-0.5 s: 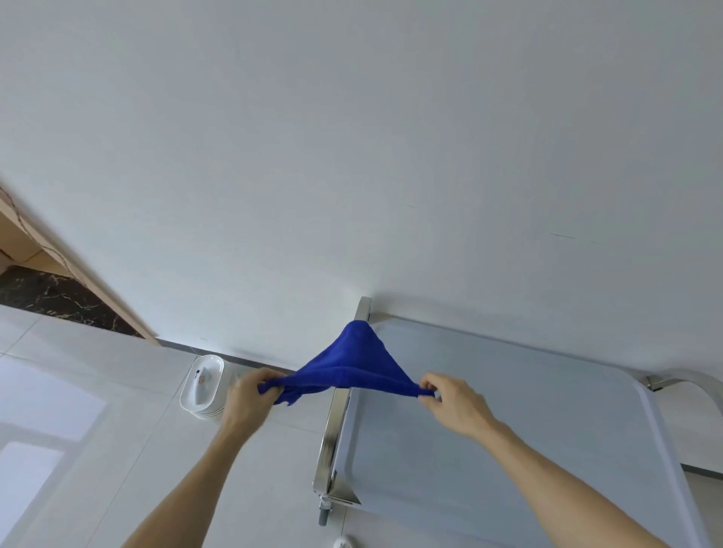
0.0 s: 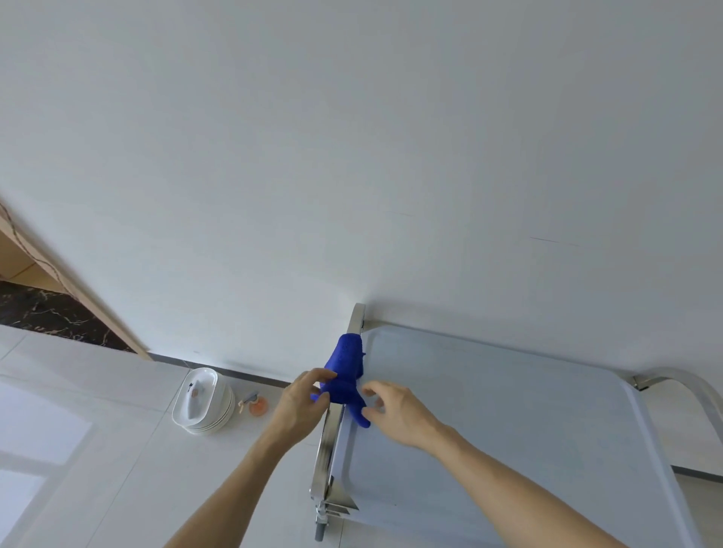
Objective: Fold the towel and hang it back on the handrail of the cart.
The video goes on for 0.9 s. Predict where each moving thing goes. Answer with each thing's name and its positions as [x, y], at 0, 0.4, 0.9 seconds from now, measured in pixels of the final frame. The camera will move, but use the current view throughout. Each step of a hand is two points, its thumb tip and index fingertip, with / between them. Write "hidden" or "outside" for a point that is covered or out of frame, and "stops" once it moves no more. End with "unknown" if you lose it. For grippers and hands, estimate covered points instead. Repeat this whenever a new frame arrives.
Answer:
left hand: [320, 396]/[336, 381] [314, 423]/[329, 412] [334, 400]/[344, 368]
right hand: [367, 406]/[361, 390] [358, 425]/[346, 406] [404, 446]/[396, 422]

